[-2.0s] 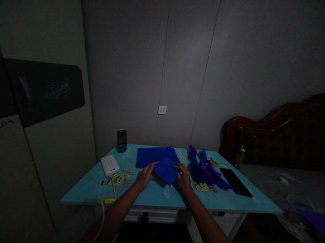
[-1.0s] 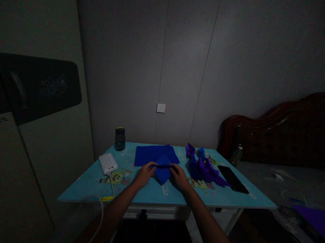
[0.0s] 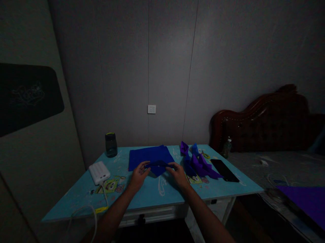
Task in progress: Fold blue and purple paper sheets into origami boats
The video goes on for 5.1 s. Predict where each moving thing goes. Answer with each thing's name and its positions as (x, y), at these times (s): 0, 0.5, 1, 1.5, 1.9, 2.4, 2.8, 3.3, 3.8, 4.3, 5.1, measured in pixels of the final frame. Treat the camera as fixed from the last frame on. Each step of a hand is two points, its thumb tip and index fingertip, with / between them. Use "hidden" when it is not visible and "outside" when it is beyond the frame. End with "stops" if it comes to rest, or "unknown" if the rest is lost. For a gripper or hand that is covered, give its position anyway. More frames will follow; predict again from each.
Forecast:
blue origami paper boat: (158, 167) (159, 167) (156, 168) (159, 164) (158, 167) (157, 166) (158, 167) (156, 168) (155, 171) (156, 173) (157, 174)
left hand: (150, 168)/(149, 162) (148, 171)/(152, 168) (146, 171)/(150, 164) (152, 171)/(152, 171) (153, 171)/(154, 164) (153, 170)/(154, 161) (155, 175)/(155, 163) (152, 171)/(153, 161) (155, 174)/(153, 162) (156, 177)/(157, 170) (156, 177)/(155, 171)
right hand: (167, 168)/(167, 165) (168, 168)/(166, 166) (168, 169)/(165, 169) (167, 168)/(167, 171) (164, 169)/(165, 162) (159, 172)/(159, 162) (161, 171)/(159, 161) (165, 172)/(157, 167) (159, 173)/(158, 165) (158, 174)/(157, 172) (194, 188)/(191, 182)

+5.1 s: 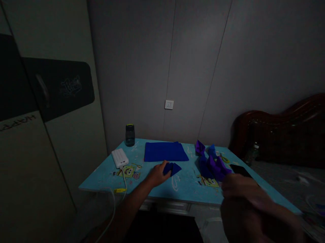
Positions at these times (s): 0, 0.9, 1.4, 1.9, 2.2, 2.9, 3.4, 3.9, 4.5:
blue origami paper boat: (172, 169) (175, 164) (178, 166) (178, 161) (177, 160) (177, 160) (177, 159) (175, 160) (173, 161)
left hand: (171, 172)/(170, 165) (169, 167)/(165, 161) (171, 172)/(175, 166) (171, 170)/(174, 163) (169, 166)/(171, 157) (165, 168)/(172, 159) (172, 173)/(174, 159) (171, 166)/(171, 169) (168, 162)/(167, 156)
right hand: (222, 193)/(218, 185) (184, 159)/(182, 157) unknown

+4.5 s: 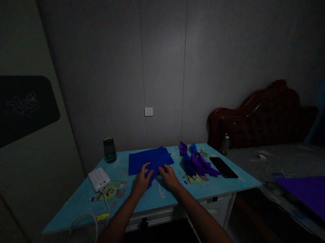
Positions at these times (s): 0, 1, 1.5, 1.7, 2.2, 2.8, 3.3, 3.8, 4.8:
blue origami paper boat: (156, 169) (156, 176) (149, 167) (147, 166) (164, 157) (168, 149) (171, 148) stops
left hand: (151, 171)/(151, 165) (157, 175)/(157, 172) (149, 168)/(149, 167) (148, 167)/(147, 171) (152, 173)/(153, 168) (153, 174)/(156, 175) (153, 175)/(157, 177) (138, 169)/(137, 166) (134, 172)/(132, 168)
right hand: (159, 168)/(159, 172) (159, 171)/(156, 170) (156, 173)/(156, 165) (150, 187)/(149, 178) (170, 167)/(168, 165) (169, 158)/(170, 157) (171, 156)/(174, 153) (163, 165)/(165, 166) (170, 164)/(171, 160)

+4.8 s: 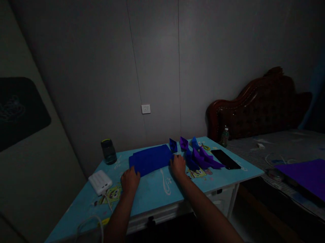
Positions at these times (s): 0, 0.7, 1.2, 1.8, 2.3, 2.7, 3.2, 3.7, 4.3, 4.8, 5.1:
blue paper sheet: (151, 160) (155, 155) (156, 159) (155, 163) (151, 163) (156, 167) (153, 170) (155, 174) stops
left hand: (137, 171)/(134, 167) (135, 166)/(127, 160) (141, 163)/(140, 161) (130, 162)/(142, 158) (141, 163)/(141, 160) (132, 161)/(142, 159) (145, 169)/(145, 161) (145, 175)/(150, 165) (154, 179)/(157, 176) (149, 177)/(154, 172) (154, 177)/(153, 168)
right hand: (172, 160)/(173, 156) (176, 153)/(176, 151) (172, 153)/(174, 148) (164, 165)/(161, 159) (169, 156)/(166, 152) (167, 160)/(166, 156) (167, 168)/(160, 162) (164, 169)/(158, 165) (159, 182)/(157, 175) (161, 173)/(162, 168) (162, 172)/(163, 167)

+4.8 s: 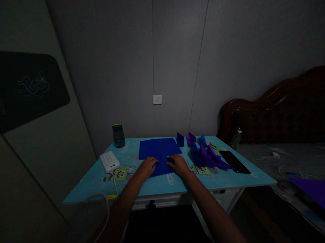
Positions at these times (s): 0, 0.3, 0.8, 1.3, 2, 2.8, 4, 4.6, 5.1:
blue paper sheet: (161, 165) (162, 164) (162, 159) (161, 158) (163, 150) (162, 157) (163, 149) (162, 148) (159, 150)
left hand: (154, 165)/(159, 161) (158, 166)/(158, 157) (155, 160)/(152, 155) unknown
right hand: (166, 163)/(167, 159) (167, 163)/(168, 158) (175, 153)/(175, 148) (174, 154)/(172, 153) (178, 150)/(175, 152) unknown

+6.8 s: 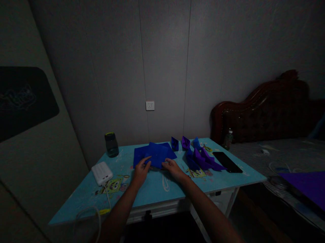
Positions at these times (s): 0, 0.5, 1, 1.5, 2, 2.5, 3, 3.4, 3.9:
blue paper sheet: (156, 156) (160, 157) (160, 158) (159, 163) (159, 164) (158, 163) (156, 157) (159, 157) (160, 158)
left hand: (151, 161)/(151, 157) (156, 169)/(154, 158) (155, 169)/(155, 159) (152, 164)/(155, 161) (151, 163)/(152, 157) (151, 162)/(150, 161) (150, 163)/(149, 163) (151, 164)/(151, 161) (157, 167)/(155, 156)
right hand: (163, 162)/(164, 164) (166, 158)/(164, 160) (169, 160)/(168, 151) (168, 159)/(165, 155) (167, 158)/(167, 157) (167, 158)/(167, 156) (166, 160)/(167, 158) (167, 158)/(167, 157) (164, 160)/(166, 152)

